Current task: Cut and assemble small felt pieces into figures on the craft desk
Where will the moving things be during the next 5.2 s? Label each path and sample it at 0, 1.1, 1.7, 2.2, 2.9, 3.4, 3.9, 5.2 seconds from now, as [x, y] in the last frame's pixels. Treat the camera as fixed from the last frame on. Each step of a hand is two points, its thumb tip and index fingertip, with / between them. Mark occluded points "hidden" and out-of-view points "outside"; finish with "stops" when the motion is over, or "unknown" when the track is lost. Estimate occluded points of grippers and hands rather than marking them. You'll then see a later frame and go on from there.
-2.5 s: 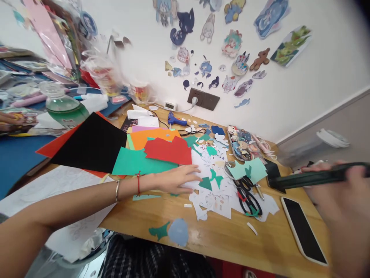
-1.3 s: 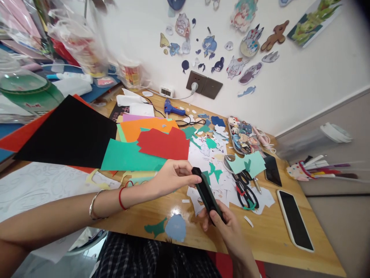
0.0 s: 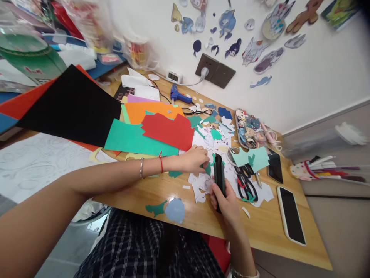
long black pen-like tool: [219, 180] [202, 180] [198, 180] [217, 167] [211, 180] [213, 195] [212, 188] [211, 188]
small dark green felt piece: [208, 168] [191, 176] [183, 175] [183, 174] [186, 176] [188, 172] [188, 179] [187, 176]
left hand: [208, 170]/[205, 163] [186, 179]/[185, 180] [189, 183]/[184, 173] [187, 163]/[183, 166] [186, 177]/[178, 179] stops
right hand: [213, 183]/[214, 185] [215, 183]/[198, 175] [202, 181]/[191, 176] [232, 168]/[218, 155] [194, 177]/[195, 172] [190, 184]/[190, 181] [191, 176]/[187, 178] [191, 181]/[188, 180]

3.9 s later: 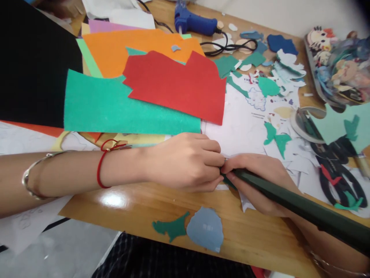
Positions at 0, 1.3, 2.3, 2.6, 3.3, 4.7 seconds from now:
long black pen-like tool: [301, 208] [298, 209] [299, 201] [298, 207] [299, 204] [301, 194]
left hand: [226, 179]/[210, 175] [224, 178]/[208, 176] [226, 179]/[203, 177] [226, 179]/[203, 178] [224, 180]/[210, 175] [220, 189]/[206, 182]
right hand: [231, 170]/[224, 176] [232, 182]/[228, 181] [238, 175]/[238, 186] [235, 180]/[233, 188] [238, 180]/[236, 189] [238, 176]/[239, 189]

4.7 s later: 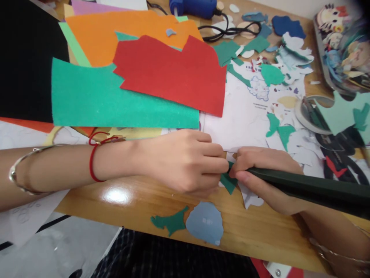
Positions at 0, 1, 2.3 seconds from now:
long black pen-like tool: [306, 188] [301, 188] [298, 189]
right hand: [239, 170]/[240, 183] [237, 171]/[242, 183] [245, 176]/[246, 174]

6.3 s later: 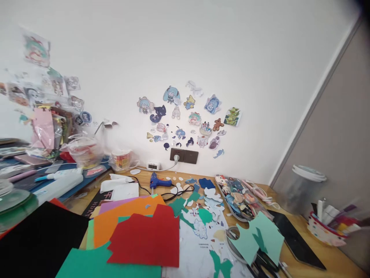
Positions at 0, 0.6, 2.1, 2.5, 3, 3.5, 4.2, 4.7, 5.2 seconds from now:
white rounded felt cutout: hidden hidden [178, 190] [178, 190] [180, 188] [176, 182] [180, 194] [179, 190] [181, 189]

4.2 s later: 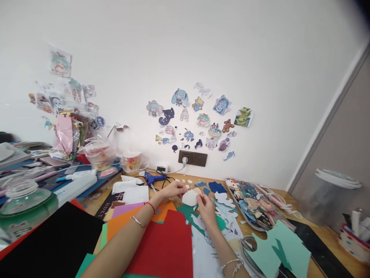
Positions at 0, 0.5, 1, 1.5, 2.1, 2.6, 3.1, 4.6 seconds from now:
left hand: [189, 190]/[188, 193] [187, 187]/[187, 189] [187, 185]/[188, 189] [187, 188]/[187, 190] [184, 193]/[182, 194] [182, 192]/[180, 191] [181, 189]/[179, 188] [189, 187]/[187, 184]
right hand: [197, 194]/[196, 196] [197, 194]/[196, 198] [196, 194]/[195, 198] [197, 194]/[196, 196] [198, 194]/[197, 194] [200, 193]/[200, 193] [194, 188]/[195, 186] [193, 194]/[195, 195]

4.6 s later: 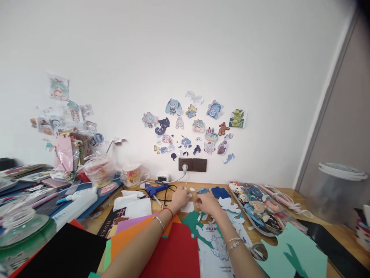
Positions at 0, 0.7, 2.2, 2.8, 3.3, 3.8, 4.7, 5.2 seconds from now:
green felt scrap: [191, 221] [191, 221] [191, 221] [191, 221] [201, 219] [204, 230] hidden hidden
left hand: [191, 195]/[189, 192] [190, 192]/[189, 190] [185, 189]/[184, 187] [197, 202]/[196, 200] [201, 220]/[201, 213] [207, 239]/[204, 237] [217, 255]/[215, 243] [217, 256]/[215, 244]
right hand: [195, 202]/[197, 203] [195, 202]/[197, 202] [196, 202]/[198, 202] [203, 210]/[204, 209] [207, 215]/[207, 209] [204, 214]/[208, 214] [203, 210]/[206, 211] [214, 210]/[215, 208]

